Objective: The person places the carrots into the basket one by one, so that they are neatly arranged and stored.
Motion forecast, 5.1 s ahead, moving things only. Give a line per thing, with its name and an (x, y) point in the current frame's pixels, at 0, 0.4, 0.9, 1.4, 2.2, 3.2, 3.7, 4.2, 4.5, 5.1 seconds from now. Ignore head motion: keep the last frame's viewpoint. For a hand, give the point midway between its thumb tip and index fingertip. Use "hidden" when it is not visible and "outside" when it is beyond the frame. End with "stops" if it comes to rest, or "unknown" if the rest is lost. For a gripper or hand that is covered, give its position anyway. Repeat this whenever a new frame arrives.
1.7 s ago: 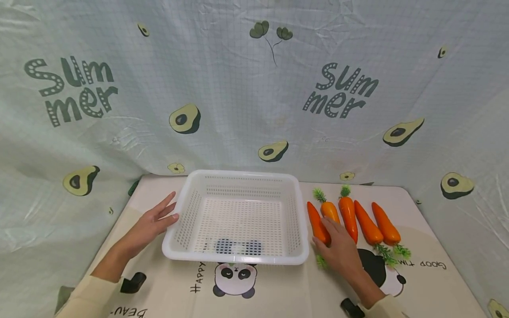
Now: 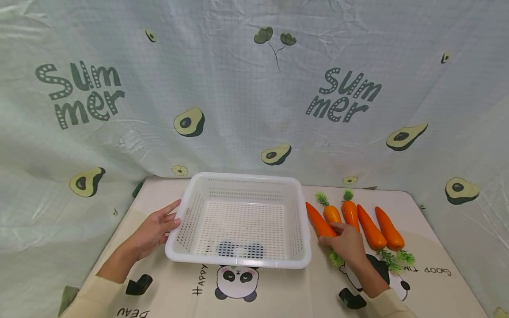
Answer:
orange toy carrot with green leaves: (320, 223) (320, 218) (321, 210) (323, 204) (316, 195) (302, 191) (296, 189) (288, 190) (283, 190) (277, 190)
right hand: (322, 231) (323, 225) (326, 219) (328, 212) (321, 202) (308, 196) (303, 194) (296, 194) (292, 195) (285, 194)

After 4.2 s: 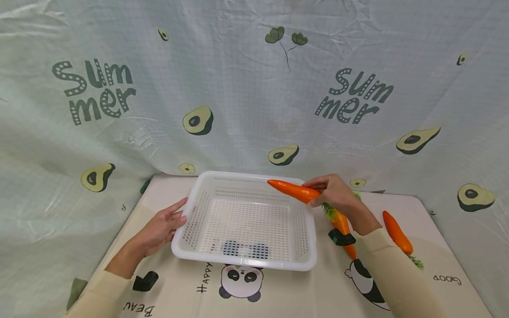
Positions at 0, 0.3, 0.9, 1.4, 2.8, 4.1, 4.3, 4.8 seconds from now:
orange toy carrot with green leaves: (295, 191) (290, 191) (284, 190) (279, 190) (266, 187) (259, 186) stops
right hand: (302, 195) (298, 196) (292, 195) (287, 195) (276, 190) (268, 190) stops

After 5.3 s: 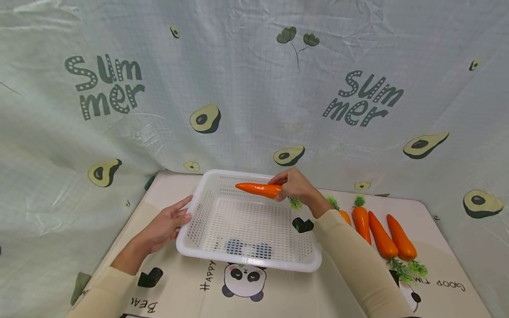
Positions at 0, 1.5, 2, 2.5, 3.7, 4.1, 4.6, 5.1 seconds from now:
orange toy carrot with green leaves: (261, 189) (259, 194) (258, 196) (257, 197) (258, 200) stops
right hand: (269, 193) (268, 198) (267, 199) (267, 200) (267, 201) stops

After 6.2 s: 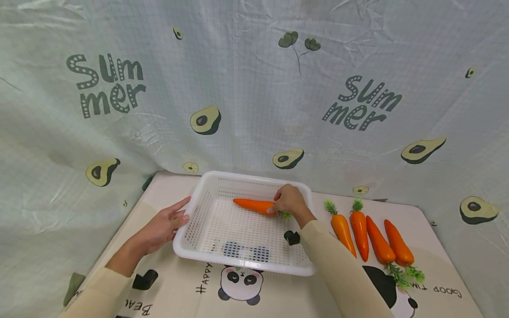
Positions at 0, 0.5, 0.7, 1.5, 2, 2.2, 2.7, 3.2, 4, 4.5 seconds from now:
right hand: (269, 206) (274, 193) (278, 191) (309, 192) (326, 204) (333, 209) (344, 220) (344, 229) (340, 233) (339, 230)

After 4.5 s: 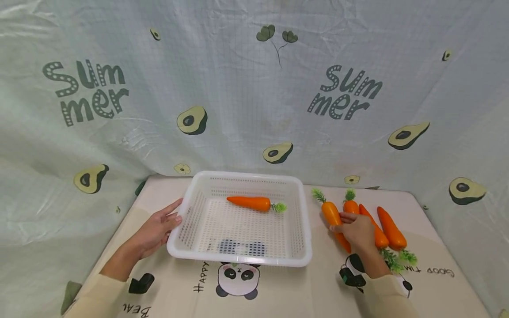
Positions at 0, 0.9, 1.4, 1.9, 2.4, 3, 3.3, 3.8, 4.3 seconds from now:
light orange toy carrot with green leaves: (335, 223) (329, 215) (322, 210) (310, 207) (298, 204) (284, 200) (279, 198) (267, 198) (260, 197)
right hand: (333, 221) (326, 211) (318, 206) (307, 202) (295, 200) (281, 199) (275, 198) (265, 199) (258, 199)

